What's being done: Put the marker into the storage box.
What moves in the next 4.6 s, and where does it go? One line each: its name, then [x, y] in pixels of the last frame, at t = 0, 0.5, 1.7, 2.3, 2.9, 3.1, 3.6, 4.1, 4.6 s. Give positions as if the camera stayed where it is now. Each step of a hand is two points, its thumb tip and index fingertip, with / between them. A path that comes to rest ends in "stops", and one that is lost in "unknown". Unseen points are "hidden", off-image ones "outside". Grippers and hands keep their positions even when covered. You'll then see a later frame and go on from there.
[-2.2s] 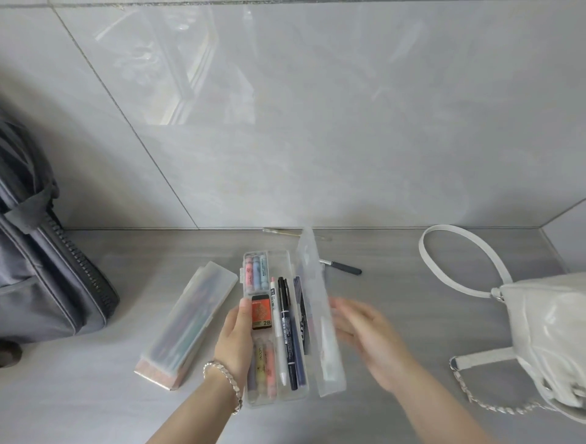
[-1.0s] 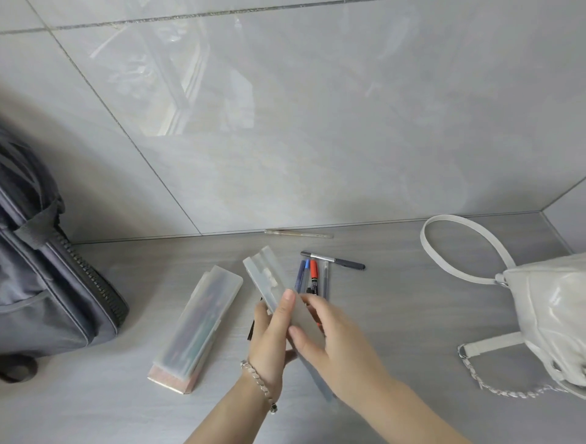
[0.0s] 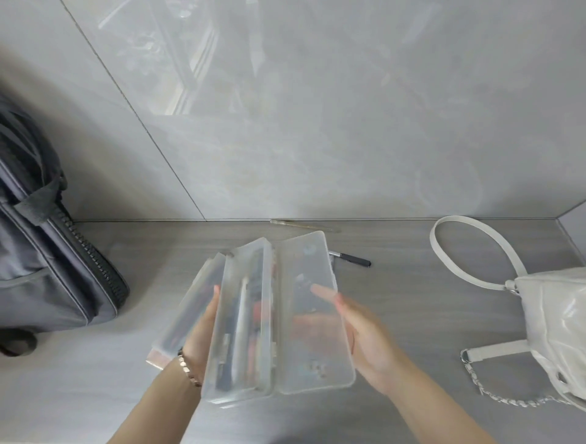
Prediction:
clear plastic storage box with stickers: [256, 320] [231, 304] [244, 323] [269, 325] [280, 323] [280, 321] [226, 322] [230, 326] [243, 330]
red double-ended marker: [319, 283] [319, 283] [325, 275] [277, 332] [294, 360] [289, 343] [229, 335] [232, 339] [247, 345]
silver pen with dark gray cap: [346, 257] [334, 253] [349, 295] [290, 303] [289, 356] [285, 340] [221, 336] [223, 342] [239, 346]
pair of blue pens: [304, 275] [304, 275] [304, 275] [304, 275] [304, 275] [304, 275] [304, 275] [302, 279] [329, 281]
black double-ended marker: [311, 317] [311, 317] [311, 317] [311, 317] [311, 317] [311, 317] [311, 317] [300, 341] [364, 336]
left hand: [221, 281]/[268, 304] [190, 268]/[209, 275] [202, 292]/[218, 298] [235, 287]/[248, 293] [249, 282]/[265, 287] [249, 280]/[263, 290] [197, 281]/[207, 295] [190, 291]/[204, 301] [208, 292]/[222, 302]
right hand: [329, 294]/[304, 286] [355, 261]/[354, 248] [322, 263]/[329, 265] [277, 282]/[276, 263] [268, 299]/[274, 272] [273, 301]/[286, 272] [299, 283]/[328, 276] [311, 301]/[317, 285] [327, 291]/[323, 294]

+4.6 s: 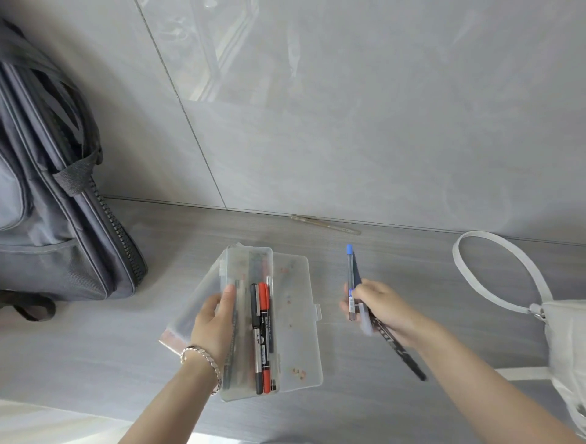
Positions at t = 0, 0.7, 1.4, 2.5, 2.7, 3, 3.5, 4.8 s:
clear plastic storage box with stickers: [259, 322] [310, 314] [315, 322] [319, 338] [292, 319] [228, 298] [229, 280] [310, 298]
red double-ended marker: [266, 338] [328, 328] [327, 345] [323, 369] [294, 335] [232, 312] [231, 295] [322, 307]
silver pen with dark gray cap: [256, 338] [318, 333] [318, 345] [314, 365] [286, 335] [224, 312] [223, 297] hidden
pair of blue pens: [354, 284] [313, 295] [291, 351] [299, 364] [270, 332] [211, 302] [211, 281] [309, 324]
black double-ended marker: [394, 344] [412, 411] [406, 384] [284, 355] [262, 329] [202, 302] [201, 285] [291, 312]
black brush pen with gold lettering: hidden hidden hidden [278, 287] [278, 287] [278, 287] [309, 287] [358, 308]
thin translucent beige pen: [325, 224] [325, 224] [325, 224] [325, 224] [325, 224] [325, 224] [325, 224] [308, 315]
left hand: [229, 281]/[240, 292] [281, 272]/[288, 282] [283, 278]/[296, 283] [284, 287]/[292, 289] [271, 277]/[276, 289] [221, 255]/[220, 267] [214, 243]/[222, 258] [306, 269]/[290, 267]
right hand: [346, 293]/[343, 296] [317, 303]/[332, 313] [312, 309]/[286, 283] [283, 332]/[284, 273] [302, 262]/[302, 243] [296, 257]/[286, 249] [307, 264]/[303, 256] [347, 238]/[333, 232]

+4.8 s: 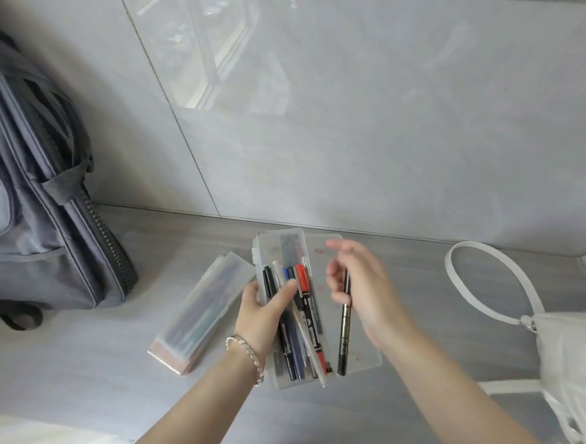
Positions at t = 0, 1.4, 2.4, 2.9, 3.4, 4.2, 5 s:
clear plastic storage box with stickers: [300, 309] [313, 337] [310, 337] [312, 341] [306, 349] [308, 357] [302, 351]
red double-ended marker: [312, 319] [320, 301] [315, 353] [327, 317] [329, 335] hidden hidden
pair of blue pens: [295, 339] hidden [288, 369] hidden hidden hidden hidden
black double-ended marker: [279, 325] [279, 300] [273, 355] hidden hidden hidden hidden
black brush pen with gold lettering: [345, 322] [293, 362] [303, 357] hidden hidden hidden hidden
thin translucent beige pen: [300, 325] [284, 278] [278, 334] hidden hidden hidden hidden
left hand: [296, 280]/[281, 277] [293, 303]/[301, 305] [271, 291]/[292, 292] [313, 319]/[313, 302] [314, 348]/[308, 310] [320, 383]/[315, 338] [304, 366]/[289, 345]
right hand: [336, 250]/[322, 244] [267, 365]/[294, 306] [389, 287]/[360, 303] [294, 349]/[342, 284] [318, 355]/[312, 328] [305, 376]/[303, 325] [306, 367]/[309, 344]

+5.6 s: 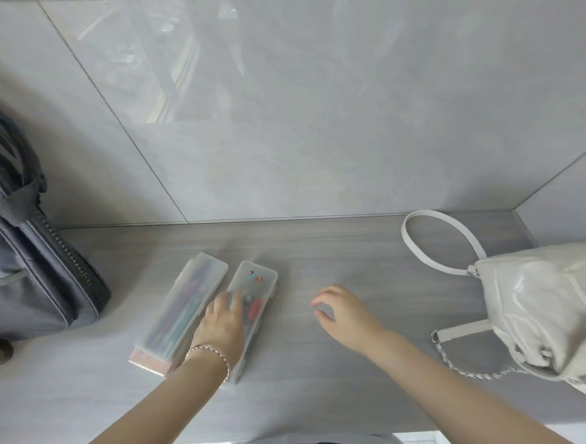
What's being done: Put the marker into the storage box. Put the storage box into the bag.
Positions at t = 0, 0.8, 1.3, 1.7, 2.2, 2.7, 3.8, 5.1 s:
white quilted mini backpack: [536, 307] outside [561, 314] [354, 290] [333, 290] [330, 293] [331, 301] [327, 304]
left hand: [239, 316]/[242, 288] [469, 299]/[456, 297] [542, 297]/[502, 287] [342, 263]/[335, 284] [319, 285]/[314, 300] [318, 290]/[314, 299] [324, 330]/[320, 311] [318, 304]/[310, 301]
right hand: [316, 307]/[310, 301] outside [537, 284]/[487, 268] [354, 273]/[341, 260] [333, 311]/[342, 311] [341, 302]/[332, 311] [325, 370]/[340, 376] [336, 259]/[339, 229]

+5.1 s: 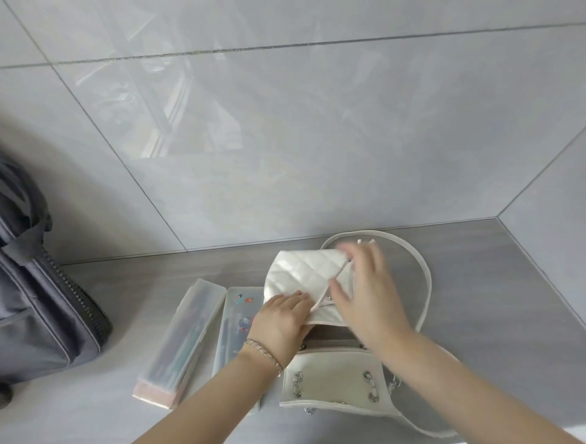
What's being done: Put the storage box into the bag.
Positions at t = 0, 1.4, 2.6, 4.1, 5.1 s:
clear plastic storage box with stickers: [238, 339] [238, 339] [238, 339] [320, 270] [340, 272]
slim frosted pencil case: [183, 336] [193, 319] [318, 310] [329, 307] [329, 307]
white quilted mini backpack: [325, 320] [332, 321] [356, 333] [357, 329] [350, 321]
left hand: [317, 322]/[310, 319] [201, 345]/[176, 303] [267, 312]/[302, 270] [349, 282]/[309, 226] [293, 281]/[296, 271]
right hand: [330, 276]/[331, 247] [318, 263]/[311, 252] [339, 305]/[323, 287] [315, 233]/[295, 249] [346, 295]/[341, 265]

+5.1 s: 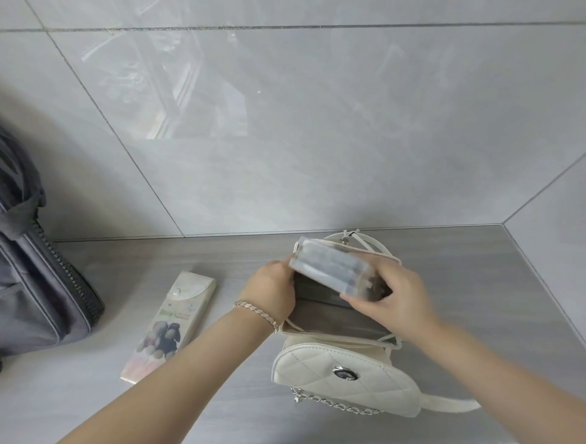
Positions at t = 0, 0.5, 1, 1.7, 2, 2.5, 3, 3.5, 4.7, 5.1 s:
clear plastic storage box with stickers: [337, 270] [326, 289] [353, 290] [327, 286] [324, 284] [324, 284] hidden hidden hidden hidden
pink and white bear-print pencil case: [169, 328] [169, 328] [169, 328] [169, 328] [169, 328] [238, 257] [326, 286] [338, 289] [320, 277] [319, 283]
white quilted mini backpack: [343, 320] [353, 319] [347, 319] [349, 309] [343, 312] [346, 312] [354, 319] [352, 320] [348, 309] [348, 316]
left hand: [288, 276]/[292, 265] [275, 276]/[302, 244] [268, 287]/[297, 251] [271, 280]/[299, 248] [217, 281]/[214, 262] [250, 288]/[219, 221] [336, 297]/[366, 270] [350, 309]/[375, 268] [293, 288]/[279, 286] [293, 293]/[288, 304]
right hand: [342, 293]/[338, 263] [343, 296]/[339, 274] [285, 294]/[295, 274] [329, 278]/[355, 270] [332, 262]/[325, 247] [380, 279]/[380, 252] [403, 286]/[393, 277] [401, 286]/[390, 277] [307, 300]/[317, 269] [302, 313]/[308, 260]

